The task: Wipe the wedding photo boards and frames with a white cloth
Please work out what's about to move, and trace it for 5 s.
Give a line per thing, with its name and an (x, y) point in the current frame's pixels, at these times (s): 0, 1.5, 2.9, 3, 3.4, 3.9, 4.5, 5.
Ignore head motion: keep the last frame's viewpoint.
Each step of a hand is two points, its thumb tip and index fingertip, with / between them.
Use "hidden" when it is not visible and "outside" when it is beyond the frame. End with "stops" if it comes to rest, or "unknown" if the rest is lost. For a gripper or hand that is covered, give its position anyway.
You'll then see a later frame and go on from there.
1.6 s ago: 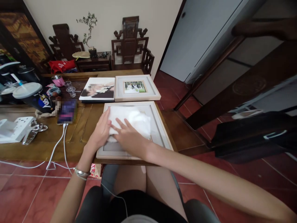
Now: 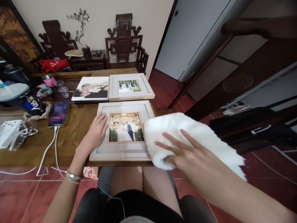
white fluffy cloth: (188, 144) (166, 119) (159, 107) (164, 115) (162, 149) (145, 114) (145, 91) (147, 147)
left hand: (108, 124)/(109, 116) (101, 126)/(112, 119) stops
right hand: (179, 159)/(163, 161) (163, 133)/(149, 131) (159, 120)/(146, 118) (162, 129)/(148, 126) (187, 165)/(154, 157) (144, 129)/(130, 125) (147, 110)/(129, 108) (152, 170)/(126, 164)

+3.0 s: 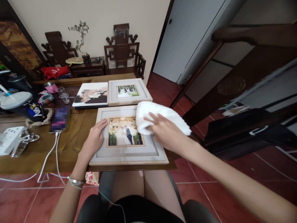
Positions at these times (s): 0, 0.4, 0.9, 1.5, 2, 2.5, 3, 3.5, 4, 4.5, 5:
white fluffy cloth: (161, 120) (160, 153) (143, 118) (142, 97) (145, 151) (132, 116) (133, 135) (119, 128) (120, 151) (142, 147) (183, 146)
left hand: (101, 130)/(110, 122) (101, 130)/(110, 123) (101, 131)/(110, 123) (101, 131)/(109, 123) (103, 130)/(109, 122) (104, 129)/(110, 122) (105, 128)/(108, 119) (88, 124)/(98, 112) (99, 123)/(106, 118) (105, 129)/(110, 122) (107, 129)/(111, 123)
right hand: (160, 133)/(147, 130) (184, 168)/(153, 161) (143, 133)/(129, 130) (145, 115)/(127, 113) (151, 174)/(126, 169) (132, 127)/(117, 123) (140, 152)/(118, 148) (110, 146)/(102, 141) (111, 178)/(104, 172) (136, 167)/(126, 173) (174, 165)/(157, 167)

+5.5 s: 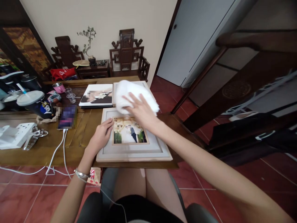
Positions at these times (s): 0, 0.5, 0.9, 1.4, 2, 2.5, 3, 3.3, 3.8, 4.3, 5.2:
white fluffy cloth: (136, 98) (136, 108) (159, 116) (157, 112) (164, 121) (176, 145) (146, 111) (158, 139) (142, 109) (146, 144) (137, 141)
left hand: (113, 127)/(117, 123) (113, 127)/(117, 123) (109, 127)/(115, 121) (105, 129)/(116, 121) (108, 127)/(115, 122) (109, 127)/(115, 120) (110, 126)/(115, 122) stops
right hand: (134, 113)/(122, 110) (140, 114)/(128, 116) (165, 126)/(146, 127) (159, 121)/(144, 119) (164, 130)/(147, 128) (182, 157)/(158, 158) (145, 123)/(134, 120) (161, 154)/(145, 157) (142, 123)/(129, 118) (155, 162)/(129, 159) (145, 156)/(122, 155)

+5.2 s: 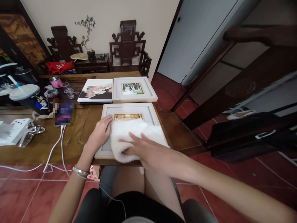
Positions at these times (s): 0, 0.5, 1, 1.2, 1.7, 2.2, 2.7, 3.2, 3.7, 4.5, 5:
white fluffy cloth: (138, 139) (128, 122) (138, 143) (133, 142) (144, 141) (189, 146) (166, 110) (170, 128) (125, 103) (124, 130) (139, 146)
left hand: (111, 123)/(115, 118) (108, 120)/(110, 109) (109, 124)/(113, 118) (107, 124)/(113, 118) (106, 125)/(113, 117) (107, 125)/(115, 118) (106, 125)/(114, 118) (108, 124)/(114, 118) (112, 121)/(109, 106) (103, 120)/(110, 109) (114, 123)/(113, 115)
right hand: (146, 154)/(122, 153) (127, 137)/(111, 135) (140, 162)/(122, 162) (134, 162)/(116, 159) (146, 159)/(130, 163) (183, 165)/(162, 162) (165, 121)/(151, 121) (176, 146)/(152, 140) (119, 115)/(109, 108) (121, 146)/(109, 144) (133, 171)/(123, 163)

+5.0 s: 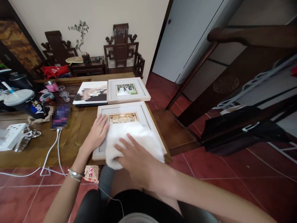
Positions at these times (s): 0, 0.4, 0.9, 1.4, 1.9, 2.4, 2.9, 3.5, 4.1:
white fluffy cloth: (133, 144) (122, 145) (167, 142) (110, 107) (146, 104) (157, 117) (159, 119) (151, 107) (147, 140)
left hand: (108, 123)/(108, 116) (101, 119)/(106, 116) (110, 124)/(112, 121) (102, 127)/(111, 121) (101, 127)/(110, 120) (101, 126)/(109, 119) (102, 124)/(109, 118) (107, 124)/(111, 119) (107, 123)/(111, 120)
right hand: (127, 169)/(118, 162) (111, 168)/(107, 165) (161, 159)/(143, 157) (113, 114)/(102, 116) (149, 112)/(135, 114) (160, 128)/(143, 126) (156, 131)/(145, 131) (154, 118)/(140, 116) (142, 160)/(128, 157)

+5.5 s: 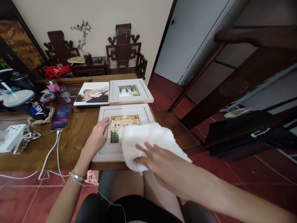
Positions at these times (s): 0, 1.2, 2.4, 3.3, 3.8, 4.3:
white fluffy cloth: (152, 146) (136, 115) (125, 125) (157, 142) (172, 145) (164, 114)
left hand: (108, 126)/(112, 123) (108, 127)/(112, 121) (104, 123)/(104, 112) (103, 129)/(111, 121) stops
right hand: (153, 165)/(133, 159) (135, 129)/(120, 123) (120, 140)/(108, 138) (162, 159)/(142, 165) (171, 167)/(149, 166) (162, 125)/(147, 122)

